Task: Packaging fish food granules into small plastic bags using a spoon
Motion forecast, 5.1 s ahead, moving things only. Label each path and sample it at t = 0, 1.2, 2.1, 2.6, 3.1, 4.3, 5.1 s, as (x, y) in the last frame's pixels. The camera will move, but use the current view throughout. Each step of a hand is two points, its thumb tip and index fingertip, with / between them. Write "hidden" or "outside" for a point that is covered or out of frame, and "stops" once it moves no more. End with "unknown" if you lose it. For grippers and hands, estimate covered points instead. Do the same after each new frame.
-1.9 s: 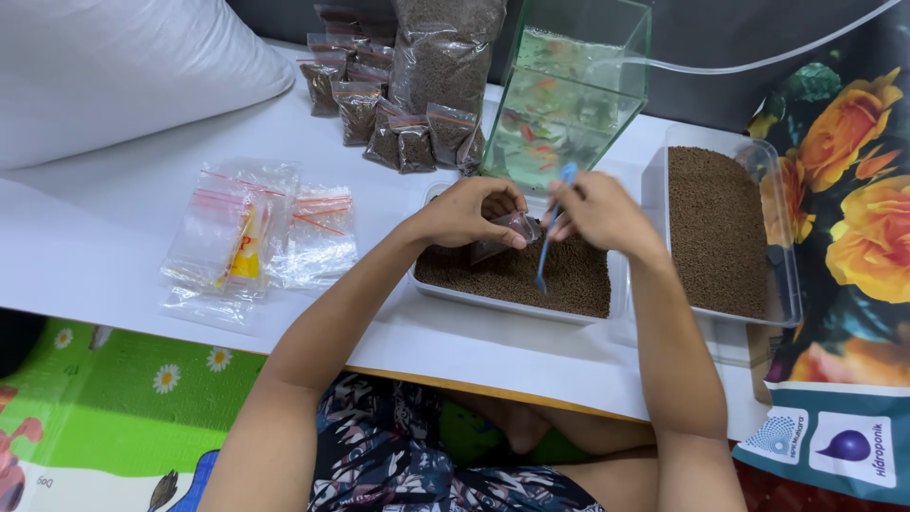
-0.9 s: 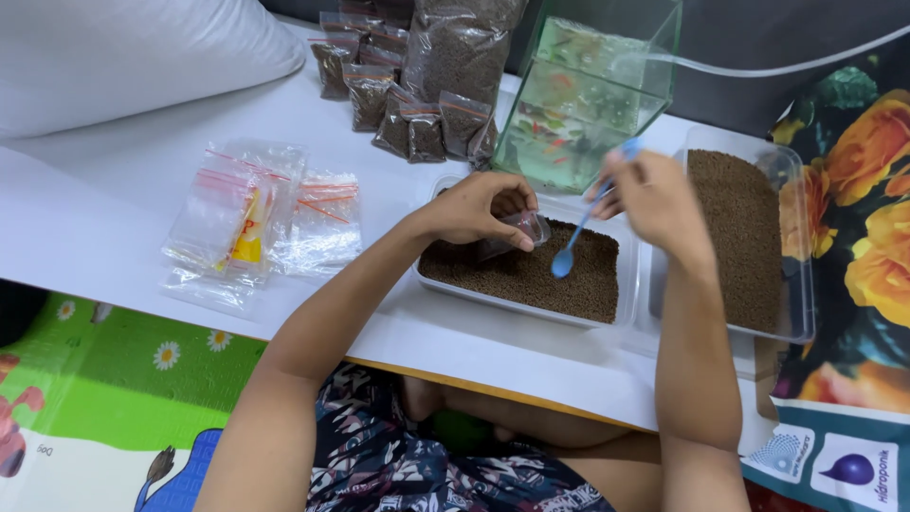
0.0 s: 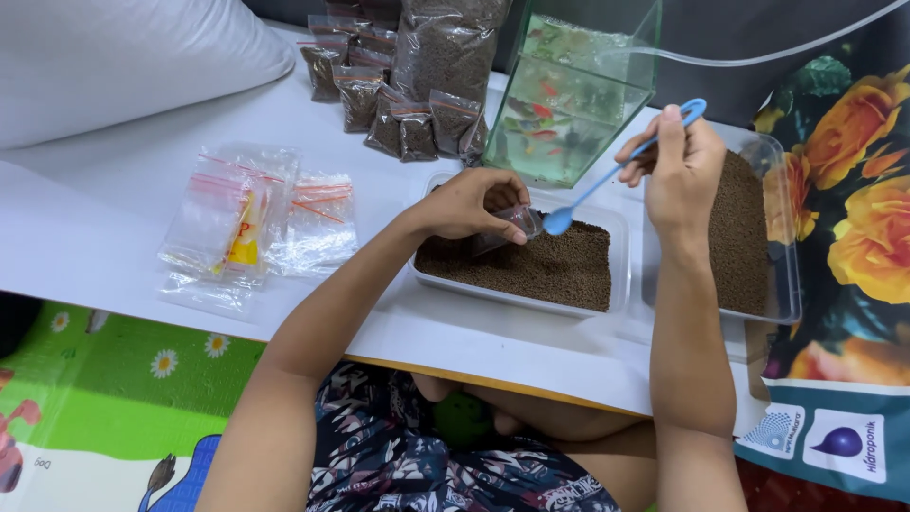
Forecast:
blue long-handled plastic spoon: (624, 164) (594, 173) (628, 162) (587, 187) (590, 179) (550, 205) (551, 205)
right hand: (675, 106)/(644, 136) (627, 119)/(603, 148) (676, 107)/(644, 137) (617, 128)/(600, 157) (613, 128)/(596, 161) (560, 165)/(550, 186) (560, 170)/(549, 195)

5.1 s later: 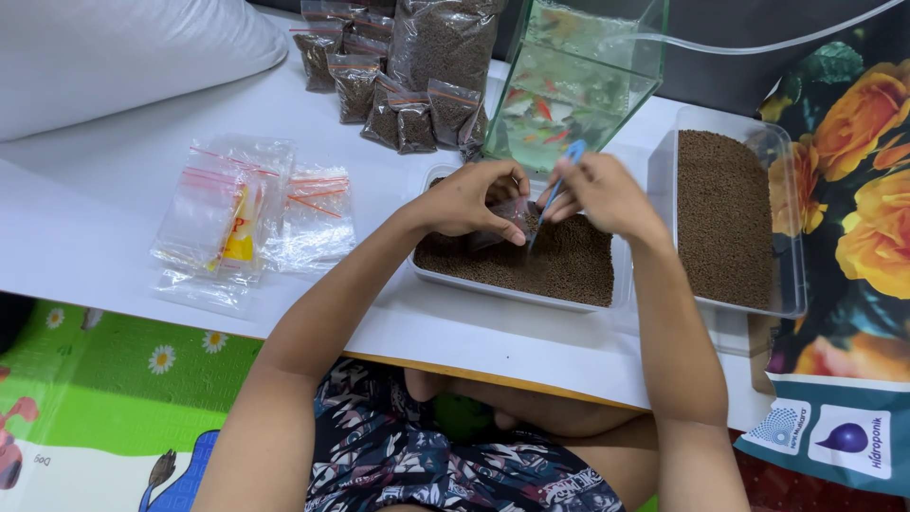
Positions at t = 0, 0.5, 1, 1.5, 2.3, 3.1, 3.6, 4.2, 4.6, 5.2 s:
blue long-handled plastic spoon: (552, 198) (613, 152) (547, 213) (625, 159) (548, 201) (644, 138) (568, 199) (571, 204) stops
left hand: (526, 244)/(526, 194) (524, 244)/(523, 196) (526, 244)/(524, 194) (529, 242)/(528, 186) (522, 244)/(527, 188) (519, 236)/(527, 188) (523, 234)/(530, 184) (518, 238)/(534, 184) (523, 232)/(531, 180) (523, 203)/(524, 185)
right hand: (561, 161)/(550, 187) (670, 102)/(641, 123) (548, 178)/(541, 201) (676, 104)/(653, 123) (556, 160)/(547, 182) (712, 90)/(677, 113) (576, 164)/(586, 152) (590, 138)/(617, 136) (546, 211)/(543, 201) (544, 206)/(538, 195)

